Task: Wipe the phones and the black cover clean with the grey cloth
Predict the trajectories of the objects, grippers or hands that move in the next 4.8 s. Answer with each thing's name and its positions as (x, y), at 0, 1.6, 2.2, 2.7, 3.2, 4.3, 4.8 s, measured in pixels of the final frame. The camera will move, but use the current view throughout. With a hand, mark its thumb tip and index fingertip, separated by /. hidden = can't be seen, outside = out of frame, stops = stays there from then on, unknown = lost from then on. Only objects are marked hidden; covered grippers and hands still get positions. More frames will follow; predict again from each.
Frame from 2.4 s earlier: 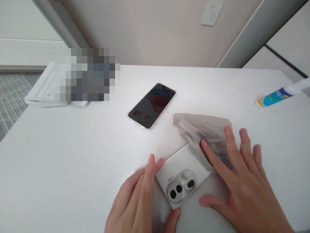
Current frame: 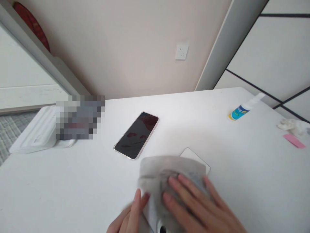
grey cloth: (170, 184) hidden hidden (187, 178) (174, 180) (182, 207) (191, 176)
white phone with oval camera module: hidden hidden hidden (178, 195) (179, 194) (183, 185) (179, 195)

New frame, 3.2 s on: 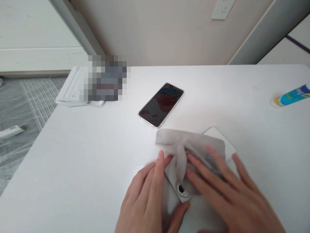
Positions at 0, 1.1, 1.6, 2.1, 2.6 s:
grey cloth: (193, 152) (197, 175) (211, 151) (217, 148) (194, 154)
white phone with oval camera module: (199, 163) (204, 157) (199, 163) stops
right hand: (193, 217)/(191, 167) (199, 216)/(188, 189) (202, 212)/(195, 176) (206, 207)/(204, 165) (204, 214)/(195, 173)

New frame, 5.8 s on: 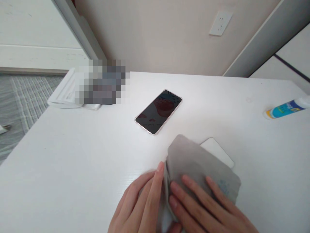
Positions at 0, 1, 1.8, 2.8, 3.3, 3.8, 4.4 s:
grey cloth: (200, 175) (197, 172) (212, 162) (202, 164) (197, 180) (199, 177) (195, 174)
white phone with oval camera module: (200, 173) (198, 173) (193, 176) (196, 174) (198, 173) (197, 173) (196, 174)
right hand: (189, 224)/(172, 195) outside/(183, 180) (195, 232)/(187, 178) (181, 230)/(176, 170) outside/(174, 211) outside/(183, 201) (205, 222)/(193, 180)

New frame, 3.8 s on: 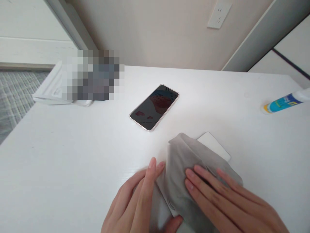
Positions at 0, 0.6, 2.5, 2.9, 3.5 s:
grey cloth: (196, 173) (192, 170) (196, 170) (192, 170) (203, 160)
right hand: outside/(180, 197) (201, 217)/(190, 176) (196, 224)/(177, 191) outside/(184, 185) outside/(188, 176)

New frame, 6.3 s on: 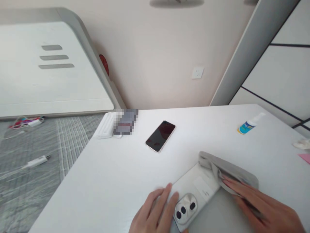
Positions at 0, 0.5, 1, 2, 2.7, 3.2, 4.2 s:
grey cloth: hidden hidden (222, 177) (210, 173) (190, 182) (210, 174) (195, 187)
white phone with oval camera module: (199, 192) (194, 192) (190, 192) (190, 192) (192, 190) (191, 191) (194, 193)

